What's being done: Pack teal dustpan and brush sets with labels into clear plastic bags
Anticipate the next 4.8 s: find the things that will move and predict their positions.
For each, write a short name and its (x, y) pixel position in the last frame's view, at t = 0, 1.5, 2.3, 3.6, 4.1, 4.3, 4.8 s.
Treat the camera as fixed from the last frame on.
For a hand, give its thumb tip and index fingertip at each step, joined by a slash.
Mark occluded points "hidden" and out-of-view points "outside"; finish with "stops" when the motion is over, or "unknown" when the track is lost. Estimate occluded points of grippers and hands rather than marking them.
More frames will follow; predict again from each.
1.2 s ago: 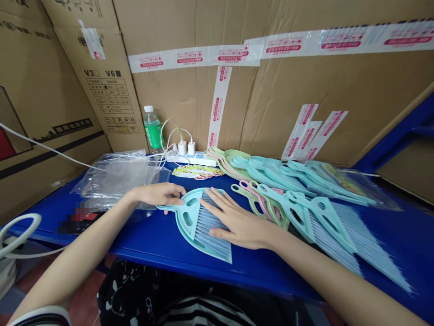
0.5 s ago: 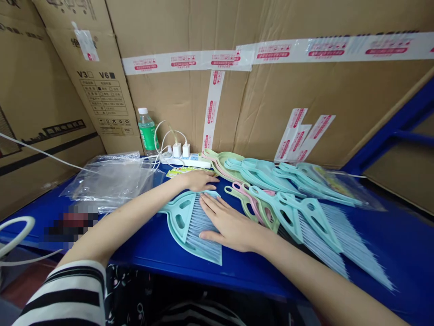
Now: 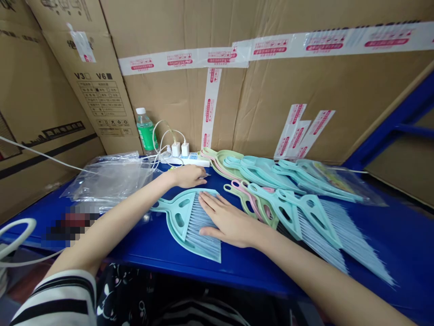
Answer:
left hand: (205, 183)/(204, 182) (203, 238)/(211, 254) (203, 265)/(206, 261) (153, 166)/(151, 164) (141, 177)/(141, 171) (144, 178)/(144, 171) (144, 180)/(145, 180)
right hand: (195, 234)/(196, 199) (205, 219)/(200, 199) (206, 217)/(206, 196) (213, 197)/(206, 191) (214, 197)/(206, 190) (213, 196)/(205, 190) (223, 197)/(206, 189)

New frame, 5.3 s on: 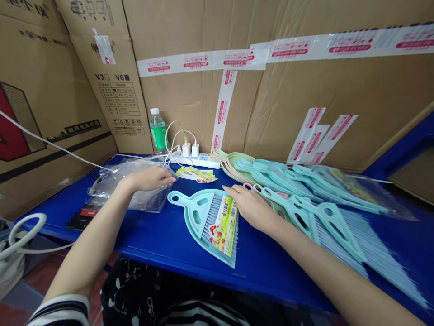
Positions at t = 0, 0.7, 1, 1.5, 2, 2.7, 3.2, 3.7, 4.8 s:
teal dustpan and brush set: (207, 220) (206, 224) (205, 224) (206, 225) (204, 221) (207, 210) stops
yellow-green paper label: (224, 227) (221, 234) (221, 234) (221, 235) (217, 232) (218, 220) (221, 219) (220, 221) (217, 220)
clear plastic bag: (133, 184) (135, 186) (134, 184) (145, 192) (159, 192) (156, 193) (154, 193) (155, 195) (160, 196)
left hand: (174, 180)/(169, 190) (171, 188)/(172, 187) (165, 178)/(162, 168) (167, 187)/(179, 181) (182, 192)/(193, 189) (180, 188)/(187, 185) (178, 207)/(186, 184) (186, 217)/(192, 187) (176, 199)/(186, 187)
right hand: (240, 200)/(220, 189) (234, 197)/(228, 203) (233, 197)/(227, 203) (237, 199)/(230, 203) (235, 199)/(228, 203) (239, 193)/(230, 197) (239, 189)/(231, 194) (241, 193)/(231, 196) (240, 195)/(231, 199)

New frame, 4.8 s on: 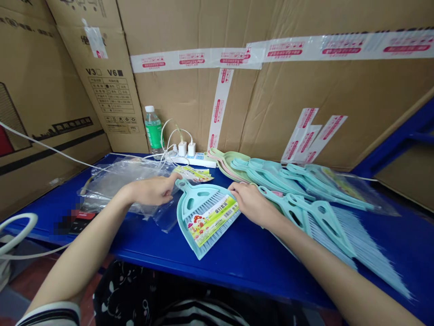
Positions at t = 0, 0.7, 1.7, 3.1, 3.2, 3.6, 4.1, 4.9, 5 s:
teal dustpan and brush set: (203, 211) (198, 216) (197, 218) (187, 203) (186, 203) (188, 202) (187, 200) (193, 202) (193, 202)
yellow-green paper label: (213, 220) (209, 226) (208, 229) (195, 212) (194, 211) (195, 211) (192, 210) (194, 215) (194, 215)
clear plastic bag: (155, 197) (159, 199) (166, 203) (186, 207) (186, 207) (189, 210) (187, 210) (193, 211) (193, 211)
left hand: (171, 199)/(182, 187) (181, 182)/(187, 180) (171, 184)/(171, 190) (162, 175)/(164, 180) (162, 174)/(164, 179) (165, 176)/(169, 174) (164, 173)/(169, 176) (182, 179)/(185, 175) (183, 180)/(187, 175)
right hand: (236, 194)/(227, 199) (229, 194)/(222, 199) (225, 196)/(221, 203) (215, 213)/(216, 223) (217, 215)/(218, 226) (206, 229)/(210, 236) (204, 235)/(207, 241) (203, 247)/(206, 249) (203, 248)/(206, 250)

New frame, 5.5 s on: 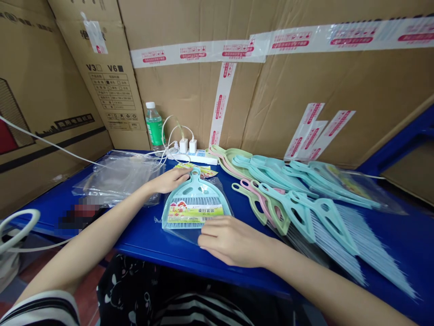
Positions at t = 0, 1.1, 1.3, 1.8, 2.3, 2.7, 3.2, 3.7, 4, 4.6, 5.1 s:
teal dustpan and brush set: (195, 200) (195, 200) (195, 200) (196, 200) (201, 201) (203, 201) (203, 200) (204, 200) (205, 198) (208, 194) (208, 194)
yellow-green paper label: (195, 214) (193, 211) (193, 211) (192, 212) (198, 213) (205, 216) (207, 218) (207, 216) (207, 216) (211, 210) (210, 209)
clear plastic bag: (195, 208) (194, 208) (194, 208) (194, 205) (199, 207) (203, 211) (204, 211) (205, 210) (205, 210) (208, 205) (209, 204)
left hand: (190, 176)/(196, 171) (192, 176)/(196, 173) (193, 176)/(196, 171) (197, 179)/(200, 172) (199, 184)/(203, 184) (192, 233)/(198, 229) (184, 227)/(192, 229) (183, 226)/(193, 229) (184, 223)/(193, 227) (196, 217)/(199, 221) (198, 212)/(198, 217)
right hand: (203, 243)/(207, 251) (210, 247)/(205, 252) (215, 249)/(207, 247) (228, 233)/(225, 240) (232, 234)/(230, 238) (224, 225)/(223, 227) (230, 229)/(227, 228) (232, 227)/(227, 226) (232, 224)/(229, 225) (227, 215)/(230, 216) (227, 215)/(221, 215)

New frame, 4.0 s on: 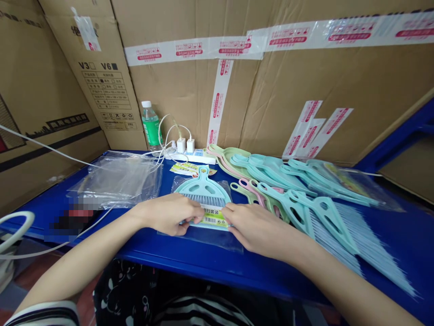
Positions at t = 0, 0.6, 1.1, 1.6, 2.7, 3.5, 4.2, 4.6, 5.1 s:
clear plastic bag: (203, 211) (206, 206) (207, 205) (206, 205) (205, 206) (206, 207) (205, 207) (205, 203) (205, 201)
left hand: (182, 225)/(191, 229) (194, 218)/(197, 223) (196, 213)/(195, 218) (182, 215)/(189, 219) (171, 215)/(179, 222) (188, 218)/(177, 219) (199, 229)/(190, 226) (193, 221)/(191, 226) (194, 210)/(187, 219)
right hand: (231, 225)/(228, 226) (225, 216)/(229, 217) (225, 216)/(220, 215) (231, 215)/(226, 221) (241, 228)/(229, 225) (219, 216)/(227, 219) (223, 221)/(223, 223) (221, 218)/(223, 224) (226, 219)/(223, 224)

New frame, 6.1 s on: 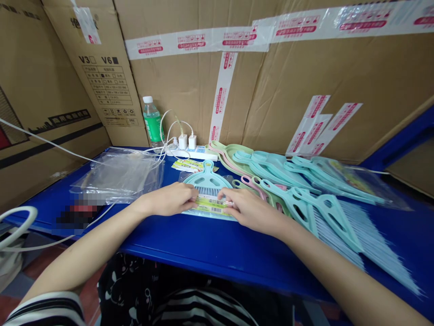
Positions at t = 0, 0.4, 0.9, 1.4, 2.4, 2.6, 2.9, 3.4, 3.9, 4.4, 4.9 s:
left hand: (196, 205)/(188, 208) (195, 204)/(188, 208) (190, 202)/(191, 203) (191, 198)/(196, 195) (189, 198)/(213, 206) (189, 198)/(212, 203) (190, 197)/(207, 203) (188, 199)/(199, 205) (184, 200)/(195, 204) (180, 201)/(191, 203) (179, 201)/(181, 204)
right hand: (226, 207)/(217, 203) (226, 204)/(217, 201) (226, 203)/(216, 200) (226, 202)/(215, 202) (228, 203)/(210, 206) (227, 203)/(211, 207) (229, 202)/(213, 208) (229, 202)/(220, 210) (232, 202)/(228, 210) (238, 202)/(238, 211) (237, 202)/(237, 210)

